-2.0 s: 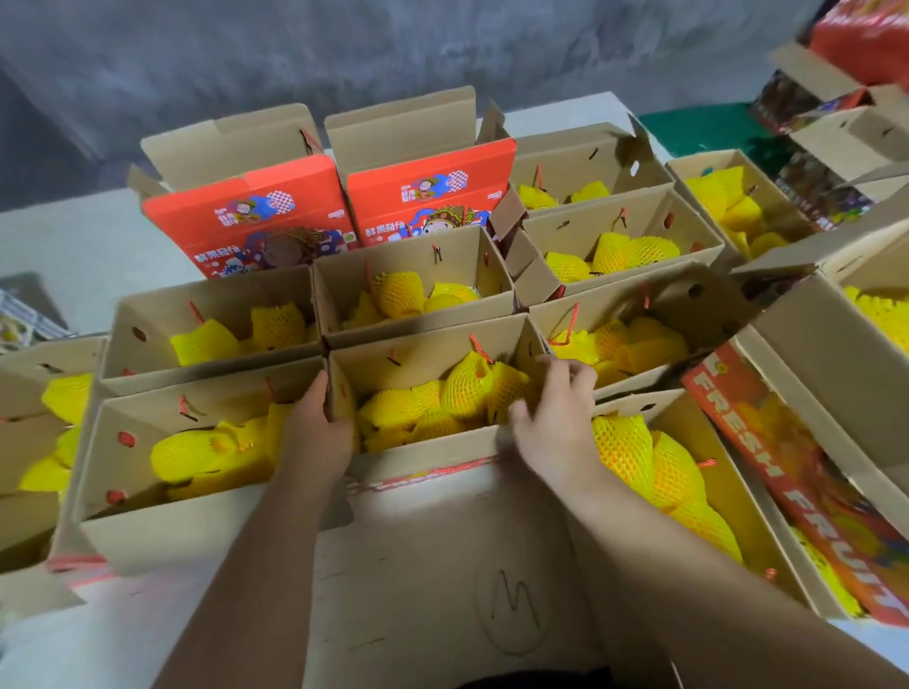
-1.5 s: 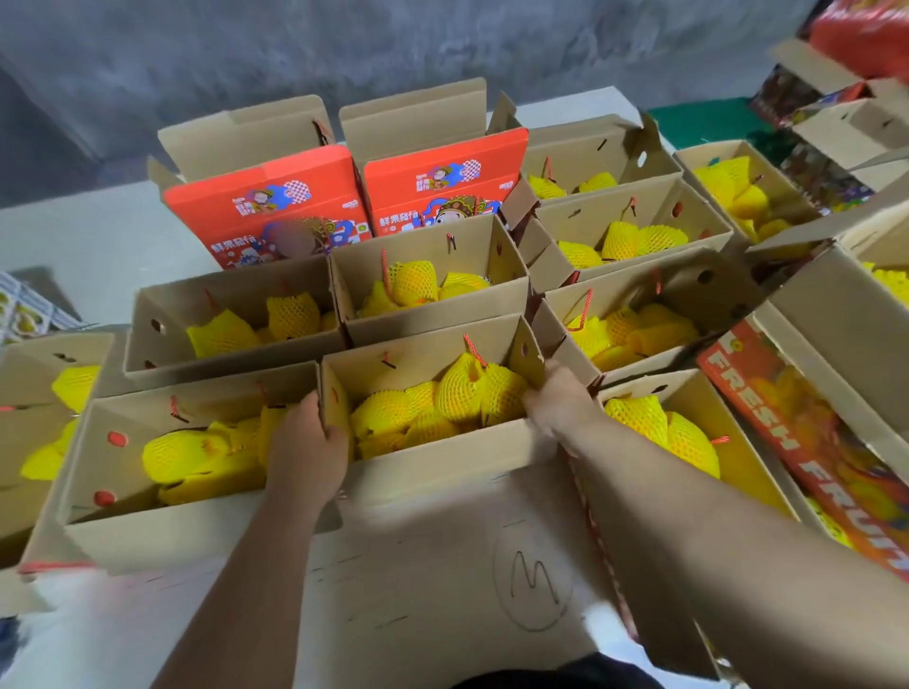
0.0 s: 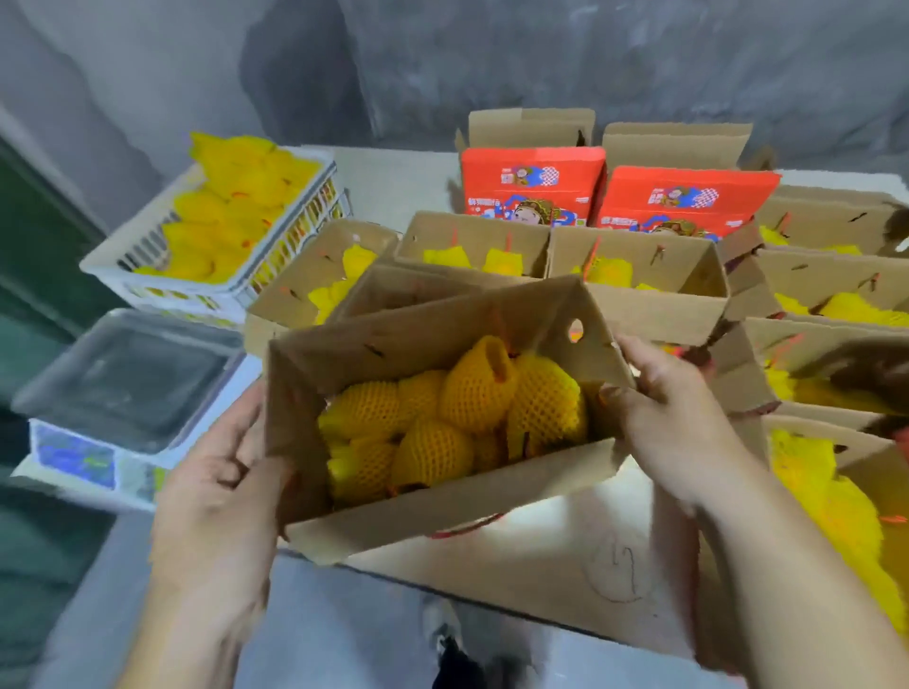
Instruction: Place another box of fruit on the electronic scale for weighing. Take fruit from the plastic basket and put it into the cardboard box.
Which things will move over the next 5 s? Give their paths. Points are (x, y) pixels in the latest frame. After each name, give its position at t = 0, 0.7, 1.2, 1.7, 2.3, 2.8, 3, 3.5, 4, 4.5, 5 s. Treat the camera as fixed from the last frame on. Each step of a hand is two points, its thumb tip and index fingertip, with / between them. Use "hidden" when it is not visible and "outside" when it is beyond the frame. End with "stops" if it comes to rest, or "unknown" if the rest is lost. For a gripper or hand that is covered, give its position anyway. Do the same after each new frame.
open cardboard fruit box: (447, 419) (32, 472) (58, 335) (87, 341) (96, 338) stops
fruit in yellow foam net: hidden hidden hidden hidden hidden hidden hidden hidden (192, 265) (188, 283) (171, 230)
left hand: (287, 471)/(279, 380) outside outside outside outside outside outside (151, 234)/(173, 234) (195, 275)/(202, 245) (163, 271)/(202, 273) (151, 231)/(166, 202)
right hand: (600, 382)/(570, 318) (87, 404)/(9, 356) (93, 331)/(79, 284) (67, 346)/(96, 313) outside outside outside (214, 262)/(228, 235) (237, 291)/(227, 270) (244, 290)/(242, 270) (254, 289)/(250, 265)

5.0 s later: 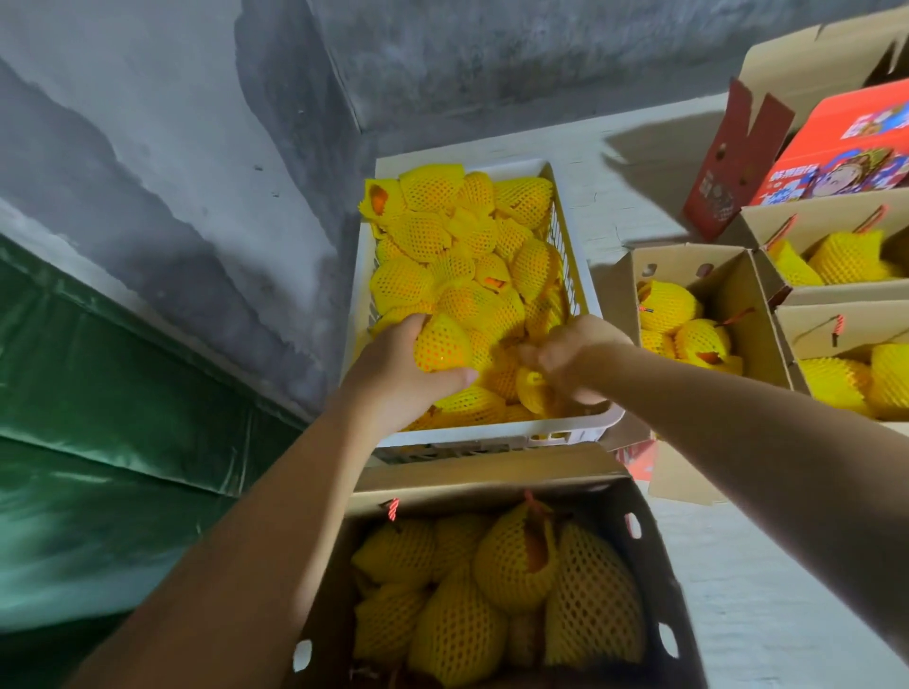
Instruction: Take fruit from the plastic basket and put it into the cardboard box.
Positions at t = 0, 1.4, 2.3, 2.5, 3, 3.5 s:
fruit in yellow foam net: (443, 345) outside (444, 547) stops
fruit in yellow foam net: (398, 321) (398, 321) (398, 321) (398, 321) (398, 321) (412, 334)
left hand: (478, 366)/(432, 305) outside outside (269, 574)/(290, 555) (411, 354)/(422, 331) (424, 354)/(412, 326)
right hand: (554, 388)/(524, 354) outside outside/(397, 648) (452, 594)/(451, 501) (500, 370)/(486, 322) (462, 348)/(461, 289)

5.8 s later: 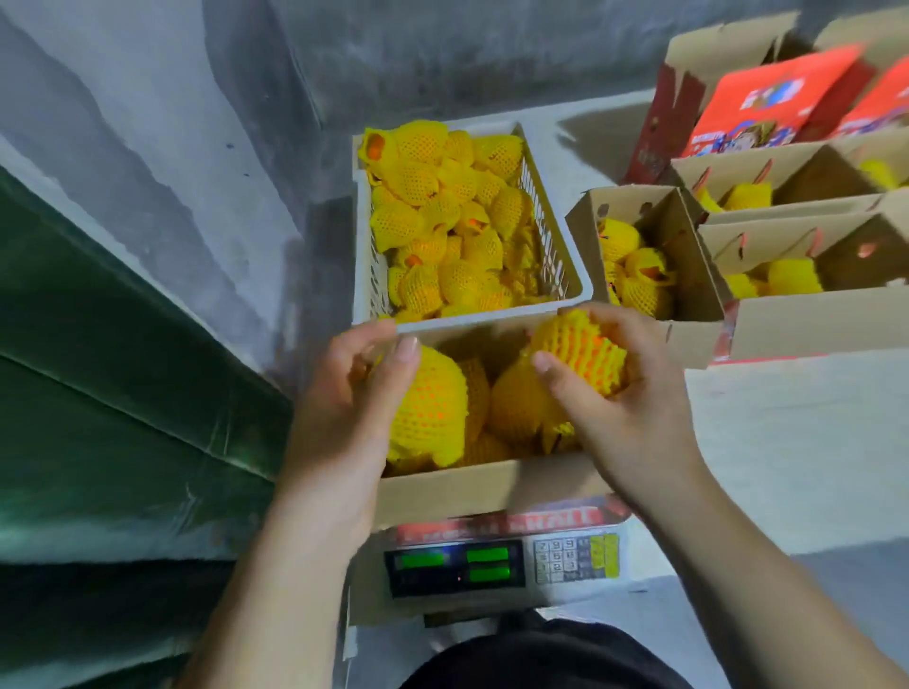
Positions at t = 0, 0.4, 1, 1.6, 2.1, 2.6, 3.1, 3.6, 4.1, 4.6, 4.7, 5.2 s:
fruit in yellow foam net: (579, 362) (589, 438) (453, 378) (457, 393) stops
fruit in yellow foam net: (398, 224) (398, 224) (398, 224) (398, 224) (398, 224) (398, 224) (398, 224) (398, 224) (399, 226) (409, 248) (408, 250) (407, 255)
right hand: (532, 365)/(561, 319) (528, 490)/(575, 414) (372, 490)/(465, 353) (413, 602)/(440, 506) (403, 522)/(397, 459) (474, 270)/(463, 246) (488, 314)/(449, 307) (470, 330)/(443, 299) (491, 182)/(495, 139) (518, 163)/(506, 135) (514, 172)/(500, 134) (482, 150)/(498, 131)

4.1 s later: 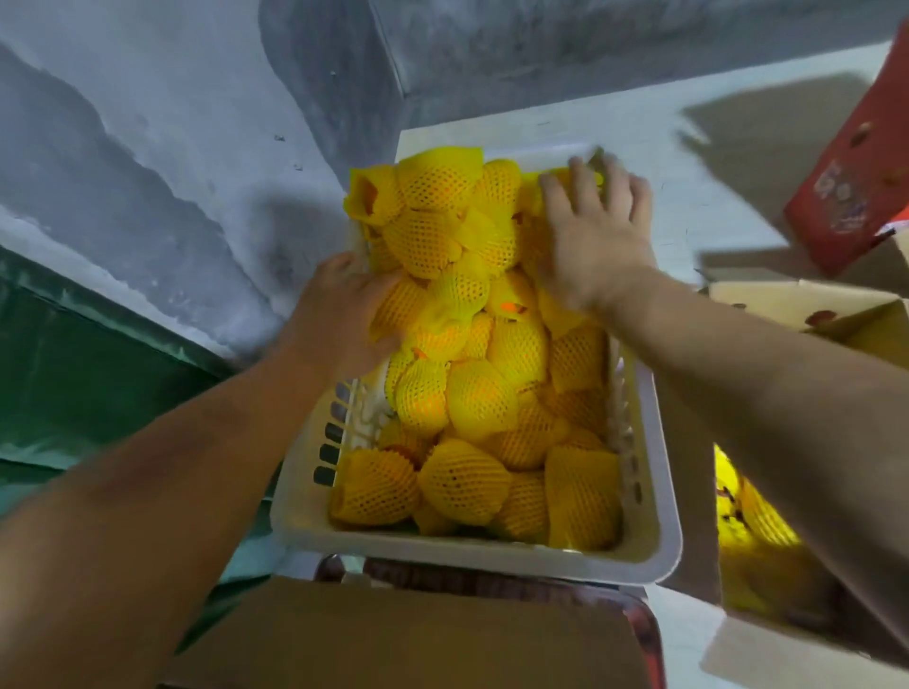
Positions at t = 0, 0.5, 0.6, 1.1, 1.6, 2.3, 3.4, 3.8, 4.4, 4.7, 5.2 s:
fruit in yellow foam net: (565, 196) (560, 220) (559, 219) (558, 194) (481, 317) (461, 367) (421, 422) (392, 420) (381, 675) outside outside
fruit in yellow foam net: (565, 305) (565, 305) (565, 305) (565, 305) (565, 305) (565, 305) (563, 312) (537, 384) outside outside outside
fruit in yellow foam net: (395, 308) (402, 348) (400, 349) (399, 357) stops
left hand: (405, 338)/(396, 280) (427, 347)/(418, 289) (424, 343)/(417, 284) (424, 345)/(414, 303) (399, 345)/(461, 354) (348, 403)/(352, 362) (372, 427)/(357, 408) (190, 528)/(303, 428) unknown
right hand: (536, 254)/(552, 181) (586, 223)/(573, 173) (579, 238)/(561, 172) (518, 216)/(553, 175) (403, 423)/(436, 336) (398, 486)/(384, 456) (558, 349)/(543, 269) (525, 435)/(533, 312) unknown

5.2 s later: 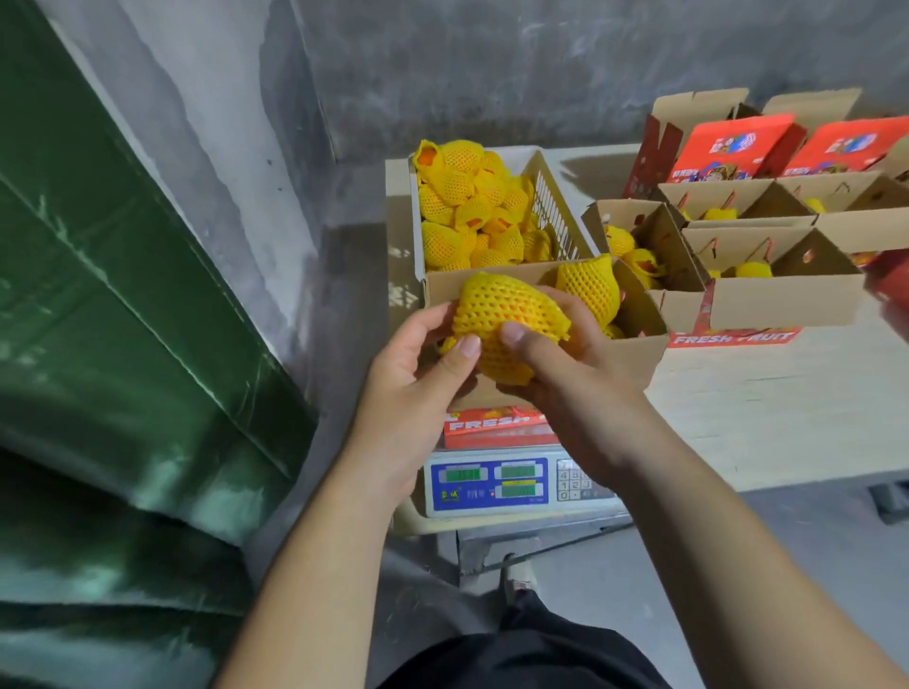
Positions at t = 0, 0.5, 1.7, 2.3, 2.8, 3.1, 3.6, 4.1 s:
fruit in yellow foam net: (507, 325) (497, 330) (459, 310) stops
left hand: (473, 333)/(462, 302) (468, 349)/(470, 339) (437, 368)/(447, 352) (452, 373)/(461, 355) (488, 298)/(497, 281) (480, 213)/(490, 204) (457, 254)/(463, 258) (458, 254)/(460, 262)
right hand: (505, 329)/(516, 292) (501, 353)/(512, 303) (472, 360)/(477, 318) (472, 375)/(464, 346) (520, 310)/(510, 289) (564, 211)/(556, 202) (523, 261)/(500, 230) (514, 258)/(502, 222)

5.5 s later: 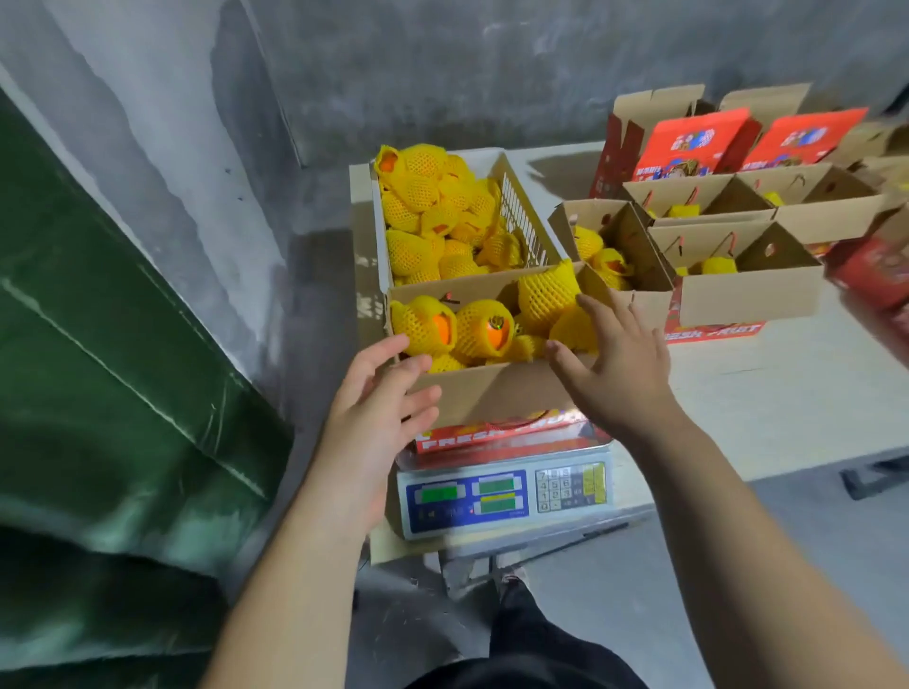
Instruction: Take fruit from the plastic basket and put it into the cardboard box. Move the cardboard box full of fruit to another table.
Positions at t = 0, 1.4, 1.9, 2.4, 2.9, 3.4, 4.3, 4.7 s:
open cardboard fruit box: (508, 362) (495, 363) (488, 377) (580, 364) (768, 401) (890, 390) (880, 331) (894, 352)
fruit in yellow foam net: (577, 328) (770, 470) stops
left hand: (415, 358)/(411, 336) (431, 344)/(422, 309) (414, 349)/(435, 316) (488, 330)/(519, 271) (732, 334)/(757, 288) outside/(908, 280) outside/(902, 292) outside
right hand: (549, 338)/(579, 290) (596, 307)/(593, 306) (604, 306)/(596, 321) (773, 323)/(755, 340) outside outside outside outside

